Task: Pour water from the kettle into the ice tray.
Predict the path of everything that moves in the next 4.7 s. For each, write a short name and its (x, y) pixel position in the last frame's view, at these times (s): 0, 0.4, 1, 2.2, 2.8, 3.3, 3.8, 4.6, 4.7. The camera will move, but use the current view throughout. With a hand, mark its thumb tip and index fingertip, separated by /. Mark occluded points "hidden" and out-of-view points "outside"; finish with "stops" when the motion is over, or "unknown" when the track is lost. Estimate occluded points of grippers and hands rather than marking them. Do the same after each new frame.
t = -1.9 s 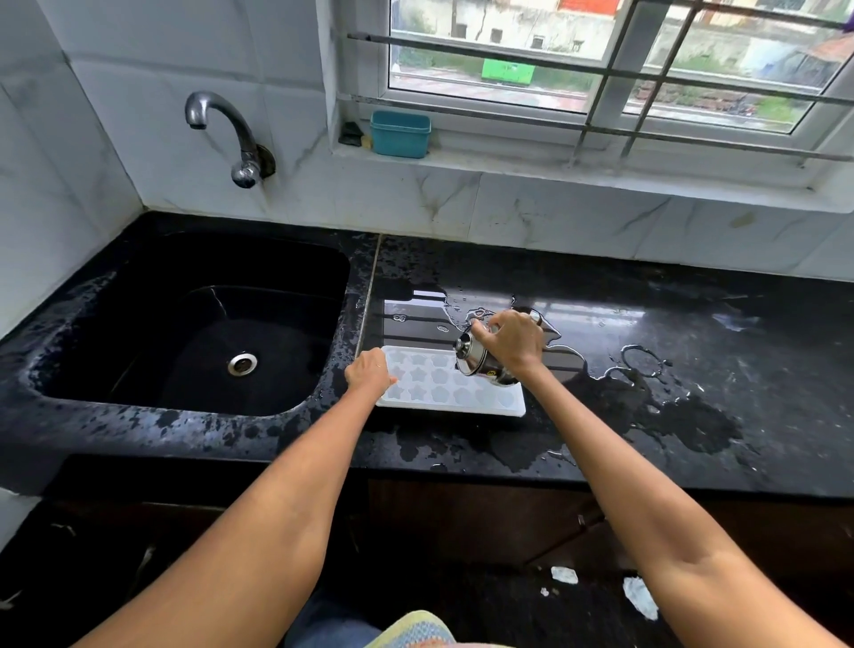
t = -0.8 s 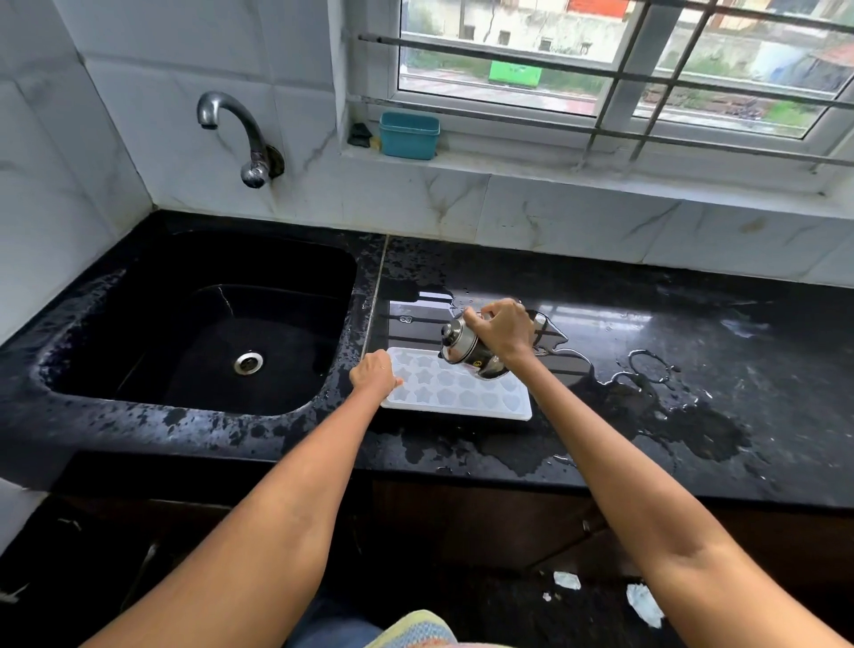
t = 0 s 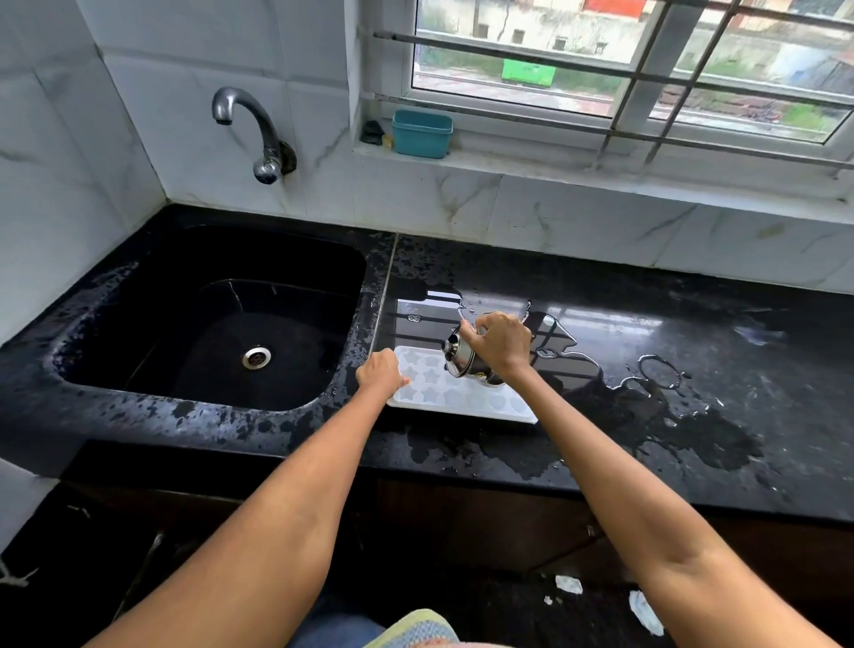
small steel kettle: (471, 355) (476, 344) (443, 347) (438, 370) (439, 372) (457, 363) (463, 368) (471, 363) (478, 356)
right hand: (467, 320)/(486, 342) (477, 306)/(495, 330) (435, 312)/(457, 334) (432, 335)/(459, 354) (429, 333)/(456, 355) (454, 323)/(477, 347) (455, 331)/(482, 352) (469, 326)/(495, 348) (472, 319)/(501, 339)

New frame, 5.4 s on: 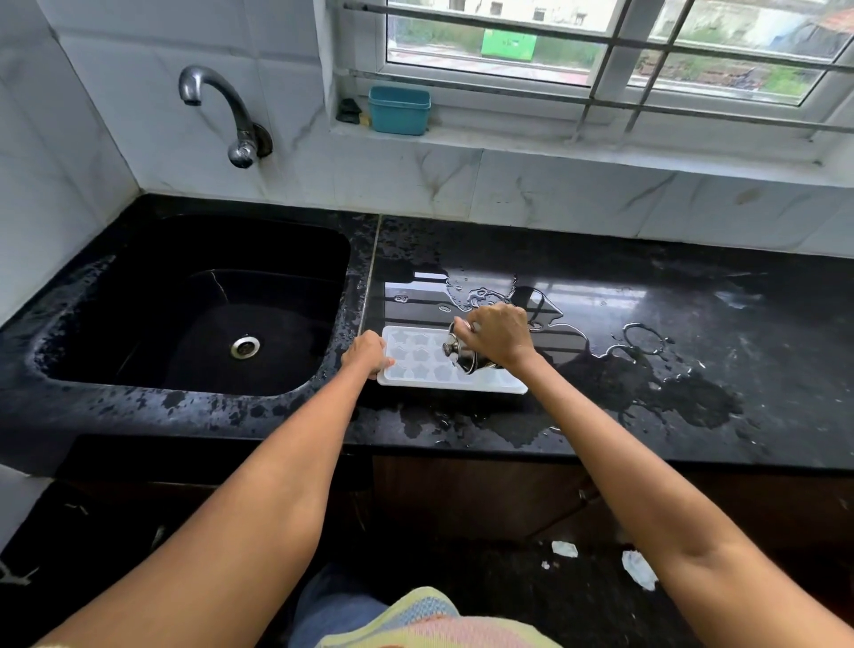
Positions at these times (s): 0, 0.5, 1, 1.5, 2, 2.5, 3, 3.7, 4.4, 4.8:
small steel kettle: (471, 350) (478, 346) (502, 338) (492, 354) (494, 359) (521, 338) (508, 366) (522, 360) stops
right hand: (461, 318)/(484, 341) (470, 312)/(494, 336) (500, 299)/(525, 326) (483, 329)/(507, 345) (485, 327)/(509, 351) (526, 298)/(542, 328) (502, 333)/(523, 360) (527, 323)/(540, 350) (525, 331)/(545, 358) (525, 323)/(547, 349)

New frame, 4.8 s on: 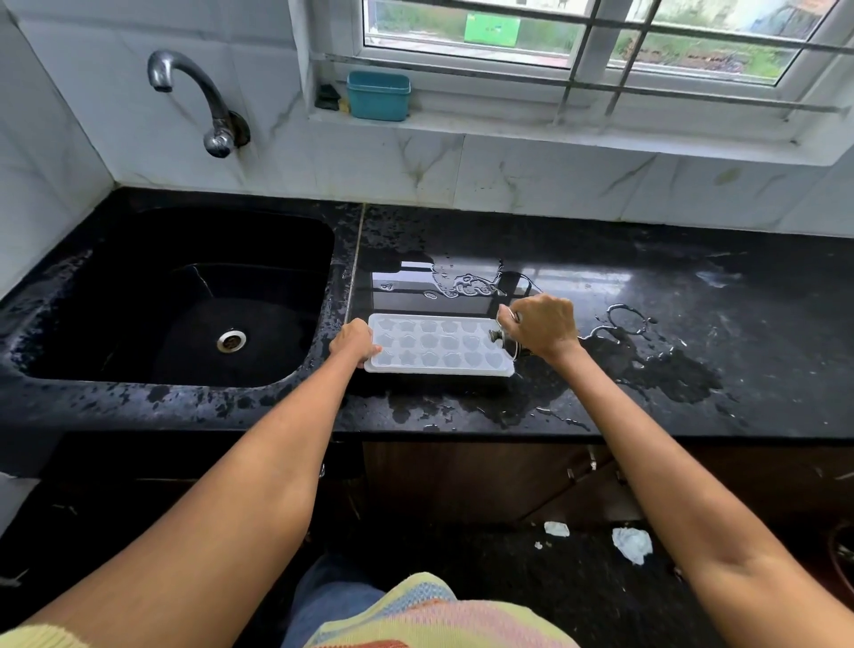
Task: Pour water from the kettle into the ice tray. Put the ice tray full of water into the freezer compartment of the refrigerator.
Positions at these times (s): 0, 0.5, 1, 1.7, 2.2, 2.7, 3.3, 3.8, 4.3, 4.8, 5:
small steel kettle: (514, 341) (516, 343) (556, 329) (565, 319) stops
white plastic ice tray: (439, 345) (440, 345) (438, 345) (440, 346) (440, 346) (439, 346) (443, 350) (451, 350) (489, 379) (571, 457) (619, 519)
left hand: (379, 348)/(365, 344) (379, 347)/(365, 345) (379, 347)/(365, 346) (377, 347)/(370, 347) (376, 349)/(367, 348) (367, 337)/(372, 339) (370, 338)/(372, 344) (371, 341)/(378, 346) (403, 352)/(417, 362) (494, 393)/(502, 407) (542, 431)/(553, 448)
right hand: (509, 305)/(531, 331) (515, 308)/(533, 335) (583, 305)/(584, 323) (595, 310)/(597, 325) (532, 329)/(525, 328) (508, 341)/(504, 348) (512, 354)/(513, 354) (524, 360)/(522, 360) (566, 408)/(566, 405) (656, 529)/(654, 522) (712, 619)/(712, 612)

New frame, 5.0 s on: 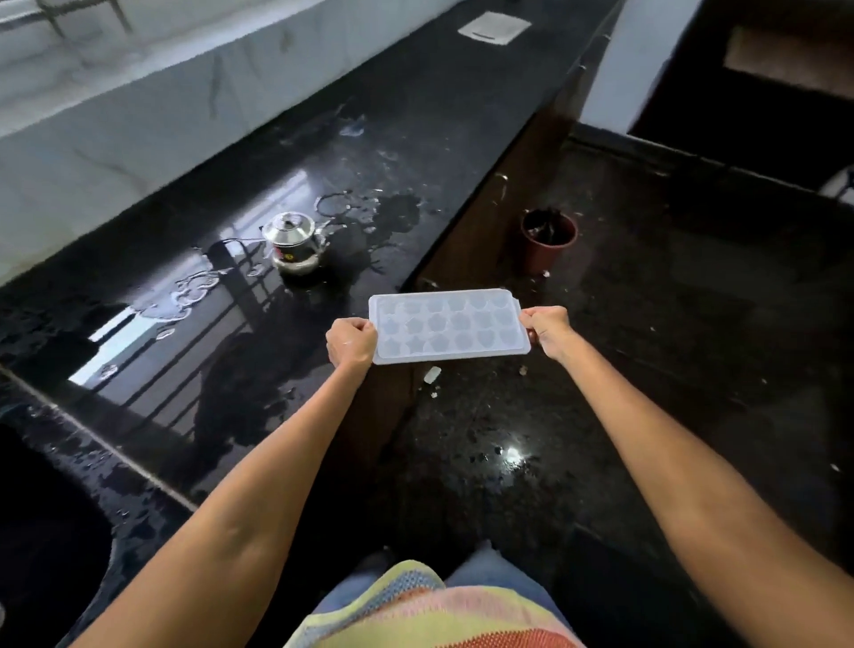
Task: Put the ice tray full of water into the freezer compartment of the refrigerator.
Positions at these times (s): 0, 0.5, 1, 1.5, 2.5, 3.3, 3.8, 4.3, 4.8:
white plastic ice tray: (447, 326) (576, 348) (673, 393) (761, 462) outside outside outside outside outside
left hand: (363, 330)/(379, 332) (494, 331)/(512, 334) (599, 349)/(607, 352) (689, 390)/(702, 401) outside outside outside outside outside
right hand: (519, 320)/(516, 317) (650, 373)/(643, 367) (755, 436)/(748, 431) (840, 543)/(839, 535) outside outside outside unknown

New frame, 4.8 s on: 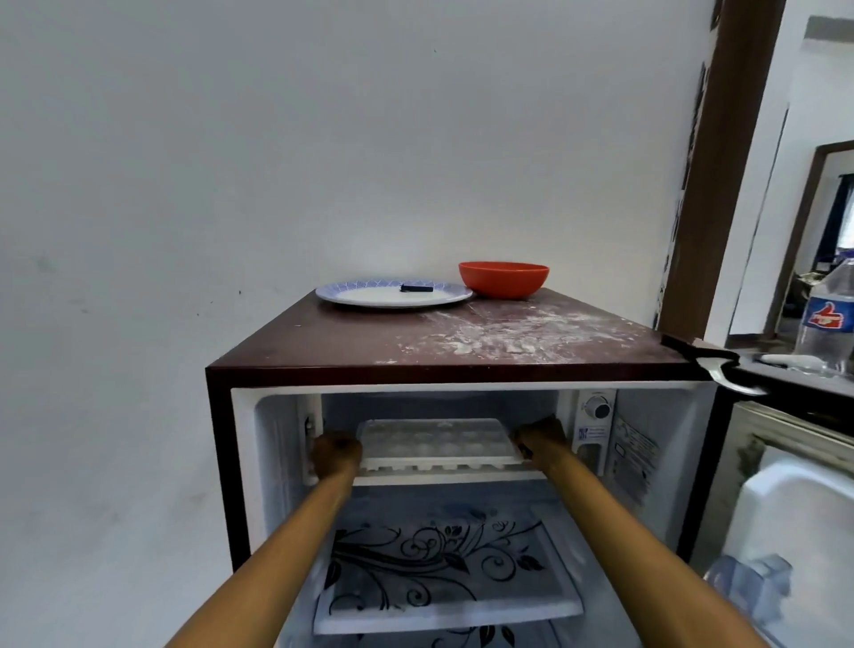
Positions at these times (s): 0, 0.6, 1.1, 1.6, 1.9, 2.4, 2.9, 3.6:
maroon refrigerator door: (781, 541) (781, 541) (781, 541) (781, 541) (781, 541) outside outside outside
left hand: (344, 444)/(363, 453) (351, 449)/(355, 427) outside outside unknown
right hand: (514, 435)/(519, 435) (516, 431)/(508, 437) (552, 647)/(539, 623) outside unknown

